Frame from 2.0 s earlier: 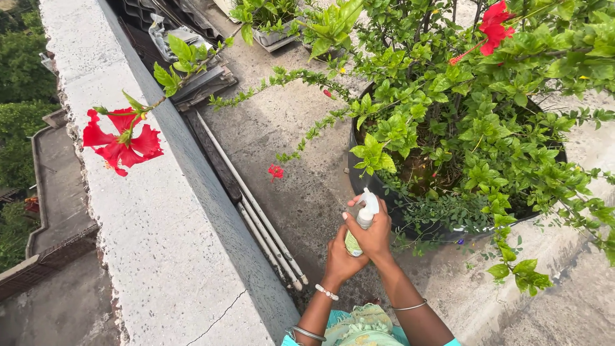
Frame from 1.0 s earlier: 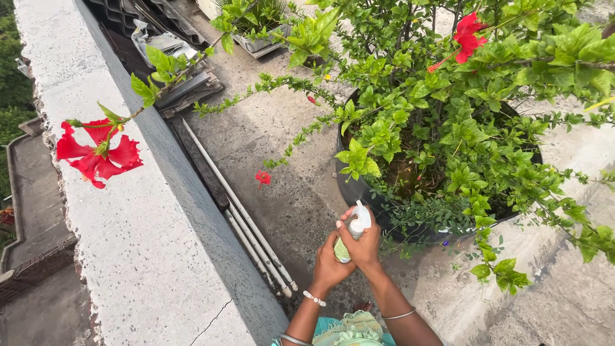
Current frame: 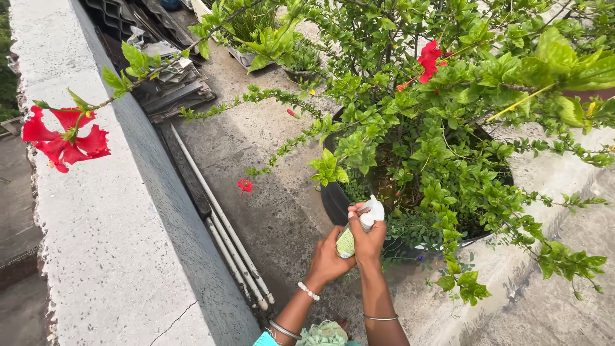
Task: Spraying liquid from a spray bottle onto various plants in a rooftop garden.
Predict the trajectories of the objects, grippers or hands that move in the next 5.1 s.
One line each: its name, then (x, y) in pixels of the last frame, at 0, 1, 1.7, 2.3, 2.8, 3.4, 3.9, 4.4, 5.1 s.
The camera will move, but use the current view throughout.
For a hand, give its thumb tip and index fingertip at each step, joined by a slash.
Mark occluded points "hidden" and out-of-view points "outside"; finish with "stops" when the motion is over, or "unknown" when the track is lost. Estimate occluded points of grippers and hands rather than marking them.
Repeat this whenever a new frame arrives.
spray bottle with green label and white trigger: (357, 229) (438, 245) (437, 278) (413, 261) (408, 259) (403, 257) (398, 255) (392, 254) (368, 237)
left hand: (359, 254)/(348, 233) (420, 260)/(415, 226) (418, 279)/(415, 249) (409, 274)/(400, 252) (405, 278)/(398, 251) (398, 272)/(393, 248) (394, 272)/(387, 249) (388, 270)/(381, 246) (371, 267)/(359, 245)
right hand: (351, 215)/(358, 207) (425, 228)/(448, 218) (427, 261)/(448, 255) (398, 248)/(418, 235) (393, 243)/(414, 227) (391, 242)/(409, 232) (390, 238)/(404, 230) (383, 238)/(395, 233) (362, 219)/(366, 212)

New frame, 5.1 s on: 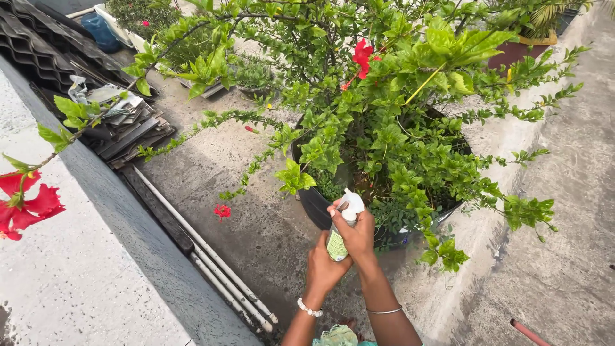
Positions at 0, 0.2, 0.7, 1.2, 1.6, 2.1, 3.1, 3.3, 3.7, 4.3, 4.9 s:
spray bottle with green label and white trigger: (343, 227) (339, 226) (335, 224) (335, 228) (339, 229) (343, 238) (324, 199) (326, 200) (329, 205) stops
left hand: (351, 254)/(337, 237) (343, 253)/(329, 233) (338, 252)/(324, 235) (340, 258)/(327, 241) (343, 259)/(330, 241) (352, 247)/(336, 220) (331, 181)/(316, 172) (326, 183)/(318, 180) (326, 183)/(321, 184) (325, 189)/(317, 186) (332, 189)/(318, 177)
right hand: (333, 212)/(335, 204) (331, 212)/(335, 205) (328, 209)/(333, 201) (326, 214)/(330, 205) (332, 216)/(336, 207) (338, 277)/(344, 243) (329, 230)/(325, 216) (332, 229)/(329, 214) (335, 230)/(335, 212) (331, 235)/(331, 218) (335, 239)/(334, 223)

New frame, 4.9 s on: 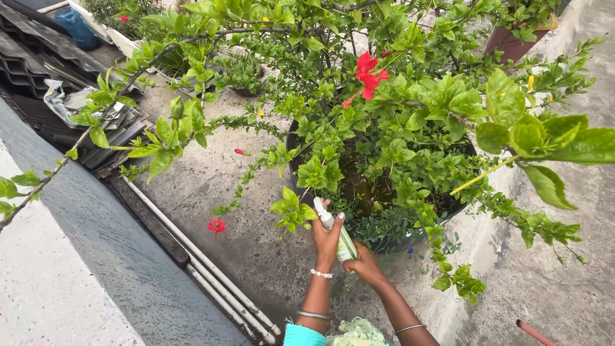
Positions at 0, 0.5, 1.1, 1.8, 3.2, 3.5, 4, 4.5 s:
spray bottle with green label and white trigger: (339, 235) (340, 236) (347, 233) (381, 226) (386, 230) (389, 226) stops
left hand: (341, 216)/(325, 201) (344, 219)/(326, 204) (359, 224)/(338, 201) (394, 214)/(386, 199) (397, 214)/(387, 206) (403, 211)/(394, 200) (402, 203)/(393, 196) (414, 217)/(391, 195)
right hand: (346, 266)/(343, 247) (347, 269)/(342, 252) (350, 267)/(350, 249) (377, 257)/(386, 235) (384, 264)/(390, 238) (386, 263)/(389, 235) (385, 257)/(389, 228) (383, 260)/(381, 233)

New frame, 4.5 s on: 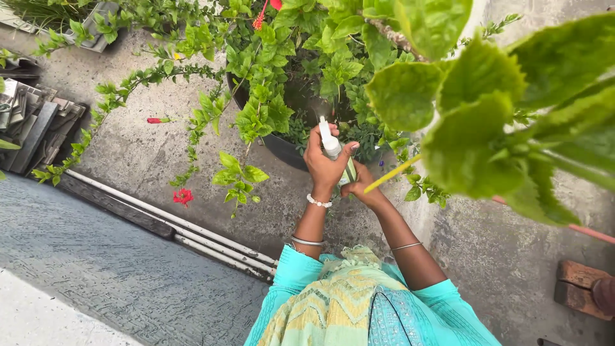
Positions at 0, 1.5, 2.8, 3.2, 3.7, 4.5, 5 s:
spray bottle with green label and white trigger: (338, 157) (356, 189) (374, 177) (386, 205) (383, 257) (360, 257) (346, 250)
left hand: (359, 144)/(331, 127) (352, 279)/(357, 270) (380, 215)/(354, 162) (384, 234)/(369, 184) (377, 255)/(364, 214) (371, 251)/(360, 213) (369, 247)/(357, 208)
right hand: (344, 193)/(336, 166) (343, 197)/(353, 153) (346, 172)/(388, 113) (350, 209)/(411, 147) (337, 281)/(407, 220) (318, 297)/(372, 251) (312, 272)/(338, 244)

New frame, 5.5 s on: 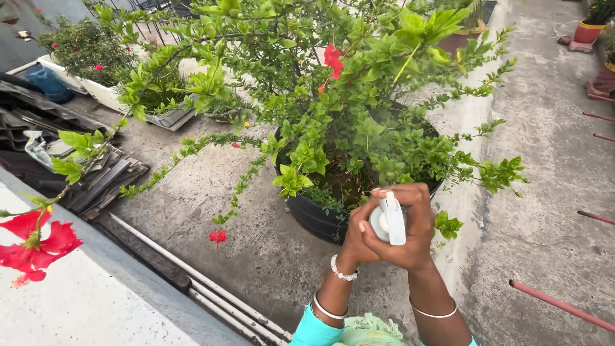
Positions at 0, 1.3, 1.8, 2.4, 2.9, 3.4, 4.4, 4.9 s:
spray bottle with green label and white trigger: (386, 222) (260, 214) (259, 214) (242, 228) (200, 256) (188, 259) (180, 267) (189, 267)
left hand: (398, 235)/(388, 199) (284, 220)/(261, 199) (281, 218)/(258, 197) (272, 231)/(248, 211) (244, 251)/(206, 237) (222, 257)/(194, 245) (223, 269)/(189, 252) (235, 273)/(194, 251)
right hand: (362, 221)/(384, 192) (236, 233)/(236, 194) (234, 232)/(235, 195) (219, 253)/(212, 206) (185, 283)/(166, 236) (165, 292)/(144, 252) (159, 300)/(140, 264) (165, 297)/(150, 264)

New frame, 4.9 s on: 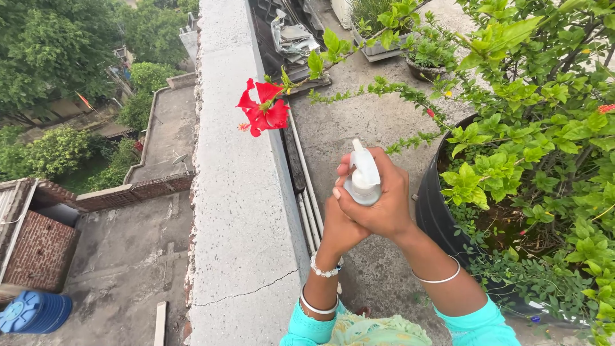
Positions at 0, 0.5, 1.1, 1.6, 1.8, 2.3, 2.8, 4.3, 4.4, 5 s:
spray bottle with green label and white trigger: (362, 183) (374, 189) (415, 226) (479, 337) outside outside outside outside outside outside
left hand: (386, 216)/(367, 173) (397, 229)/(379, 179) (410, 271)/(410, 223) outside/(479, 341) outside outside outside outside outside outside
right hand: (337, 191)/(346, 160) (351, 195)/(366, 162) (391, 229)/(425, 188) (487, 327)/(537, 321) outside outside outside outside outside outside

